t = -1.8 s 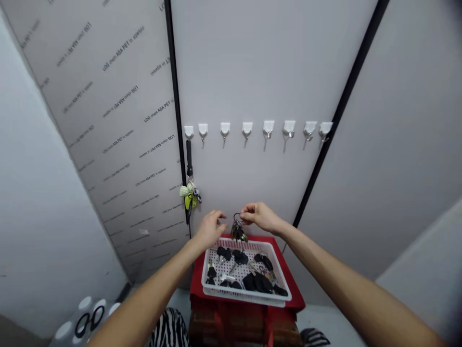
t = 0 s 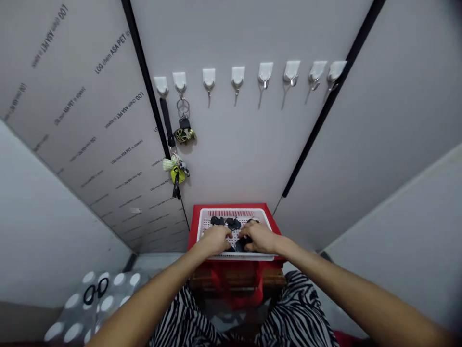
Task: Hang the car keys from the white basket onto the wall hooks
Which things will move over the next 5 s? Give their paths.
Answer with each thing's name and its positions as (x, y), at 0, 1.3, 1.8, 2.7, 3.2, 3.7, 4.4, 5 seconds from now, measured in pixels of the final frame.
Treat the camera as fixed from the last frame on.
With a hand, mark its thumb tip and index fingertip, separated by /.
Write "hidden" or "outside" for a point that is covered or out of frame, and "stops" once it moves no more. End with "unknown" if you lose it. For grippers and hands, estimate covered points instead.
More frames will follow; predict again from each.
black key fob with leather strap: hidden (247, 192) (236, 199) (223, 167) (212, 142) stops
black-headed keys on a ring: hidden (252, 247) (252, 247) (252, 247) (252, 247) (252, 247) (244, 244) (252, 223)
left hand: (228, 245)/(232, 239) (239, 210)/(241, 207) (233, 191)/(232, 194) (227, 145)/(228, 148) (214, 114)/(216, 123) (213, 174)/(215, 169) (219, 248)/(222, 246) (218, 239)/(222, 240)

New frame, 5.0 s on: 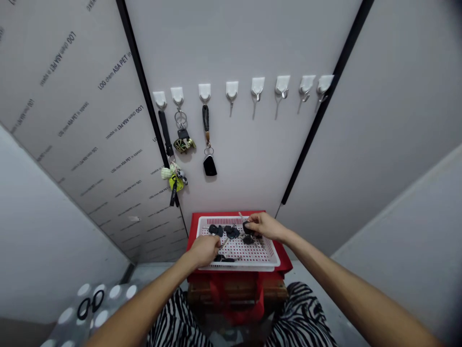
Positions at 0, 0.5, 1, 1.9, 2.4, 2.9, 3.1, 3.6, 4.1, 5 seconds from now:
black keys with metal clip: (232, 231) (231, 231) (238, 216) (227, 139) (228, 139) (226, 144) (229, 137) stops
bunch of black and silver keys: (216, 230) (216, 230) (216, 230) (216, 230) (216, 230) (216, 230) (216, 230) (216, 230) (213, 230) (251, 170)
black-headed keys on a ring: (249, 232) (248, 250) stops
left hand: (216, 249)/(220, 249) (216, 249)/(222, 251) (229, 215)/(228, 201) (221, 134)/(222, 132) (214, 134)/(216, 134) (236, 123)/(239, 128) (234, 110)/(239, 117) (230, 142)/(232, 141) (204, 231)/(210, 228) (246, 175)/(247, 168)
right hand: (246, 227)/(248, 232) (240, 229)/(234, 228) (240, 206)/(241, 210) (232, 141)/(229, 135) (244, 129)/(245, 129) (233, 114)/(237, 111) (234, 103)/(238, 102) (234, 120)/(234, 124) (221, 227)/(216, 225) (254, 160)/(252, 165)

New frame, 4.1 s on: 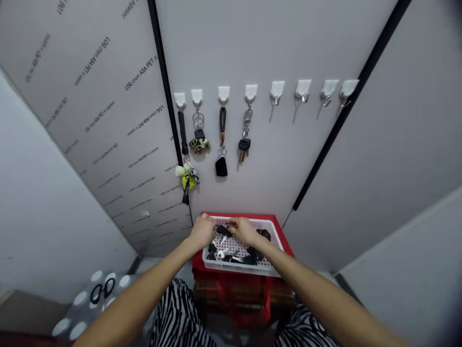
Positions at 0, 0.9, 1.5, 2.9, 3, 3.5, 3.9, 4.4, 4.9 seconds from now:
bunch of black and silver keys: (223, 230) (267, 172) (276, 109) (271, 122) stops
black-headed keys on a ring: (264, 234) (264, 234) (264, 234) (262, 234) (262, 227) (298, 144) (299, 112) (292, 124) (292, 124)
left hand: (214, 230)/(219, 228) (261, 178)/(262, 171) (271, 116)/(274, 107) (250, 234)/(252, 226) (257, 226)/(257, 219) (298, 150)/(300, 137) (296, 122)/(299, 108) (254, 209)/(258, 201) (244, 256)/(248, 252)
right hand: (231, 228)/(225, 226) (270, 163)/(267, 168) (282, 100)/(277, 103) (267, 224)/(264, 228) (269, 219)/(266, 223) (313, 124)/(308, 127) (314, 94)/(307, 95) (288, 174)/(281, 171) (264, 257)/(256, 257)

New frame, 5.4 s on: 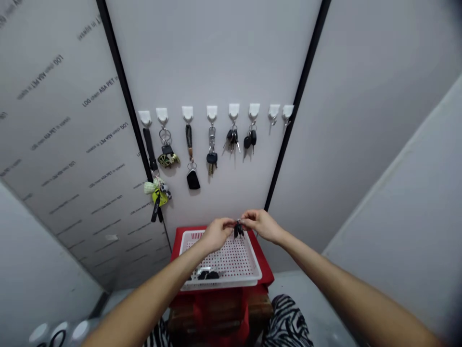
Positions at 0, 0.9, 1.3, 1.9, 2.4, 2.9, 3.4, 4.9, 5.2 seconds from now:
black-headed keys on a ring: (238, 228) (269, 139) stops
black keys with large ring and silver key: (208, 274) (208, 274) (208, 274) (205, 271) (247, 250) (289, 239) (310, 170) (284, 137) (284, 137)
left hand: (233, 229)/(239, 225) (239, 181)/(242, 173) (194, 261)/(200, 256) (200, 269)/(204, 269) (233, 251)/(234, 252) (263, 220)/(254, 220) (298, 157)/(290, 152) (192, 157)/(167, 124) (167, 160)/(151, 144)
right hand: (241, 222)/(241, 224) (281, 129)/(280, 127) (220, 250)/(215, 250) (217, 260)/(215, 262) (234, 241)/(234, 242) (264, 226)/(256, 222) (307, 155)/(294, 160) (203, 157)/(218, 118) (196, 169)/(199, 153)

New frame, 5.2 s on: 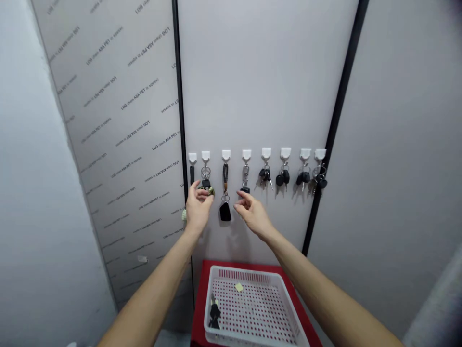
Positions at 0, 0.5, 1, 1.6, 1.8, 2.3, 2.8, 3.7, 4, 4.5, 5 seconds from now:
green key fob with charms and black strap: (187, 209) (202, 215) (178, 182) (174, 201) (194, 189) (182, 205) (192, 188) (187, 202) (190, 206) (184, 192) (180, 200)
key bunch with wheel ornament: (206, 184) (206, 184) (201, 170) (204, 183) (203, 168) (207, 180) (208, 165) (203, 179) (207, 179) (204, 171) (201, 179)
black key fob with leather strap: (225, 199) (221, 192) (239, 217) (256, 280) (254, 281) (260, 285) (261, 285) (272, 296) stops
left hand: (212, 195)/(199, 180) (209, 182)/(205, 182) (198, 154)/(193, 154) (200, 172)/(194, 171) (203, 153)/(199, 156) (205, 168)/(197, 170) (205, 148)/(200, 150) (200, 171)/(195, 173) (202, 167)/(198, 169) (200, 159)/(196, 160) (202, 169)/(196, 170)
right hand: (235, 204)/(236, 190) (223, 180)/(221, 186) (240, 208)/(241, 215) (257, 274)/(259, 282) (258, 279)/(259, 289) (262, 279)/(267, 291) (262, 280)/(270, 291) unknown

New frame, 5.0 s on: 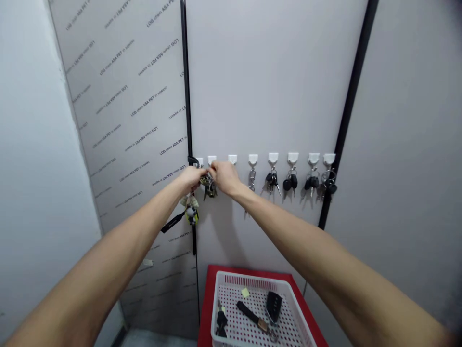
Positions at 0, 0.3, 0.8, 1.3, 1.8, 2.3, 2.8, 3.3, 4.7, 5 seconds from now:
green key fob with charms and black strap: (190, 206) (218, 267) (267, 303) stops
key bunch with wheel ornament: (209, 184) (238, 245) (274, 331) stops
black keys with metal clip: (251, 185) (251, 185) (251, 185) (264, 172) (265, 196) (254, 277) (240, 304) hidden hidden hidden
bunch of black and silver keys: (272, 180) (272, 180) (272, 180) (277, 165) (282, 159) (282, 155) (277, 156) (266, 247) hidden hidden
black-headed keys on a ring: (290, 182) (290, 182) (290, 182) (290, 182) (290, 182) (290, 182) (290, 182) (290, 182) (309, 161) hidden
left hand: (210, 174)/(204, 176) (235, 221)/(233, 227) (255, 225)/(250, 217) (255, 167)/(256, 166) (266, 187)/(269, 186) (257, 266)/(260, 266) (238, 287)/(242, 283) (259, 290)/(263, 280) (308, 150)/(307, 153) unknown
right hand: (210, 170)/(212, 174) (239, 224)/(242, 233) (277, 216)/(275, 210) (288, 164)/(283, 167) (295, 154)/(290, 156) (294, 146)/(290, 148) (293, 144)/(288, 144) (274, 228)/(264, 228) (337, 180)/(331, 186) (340, 172)/(330, 177)

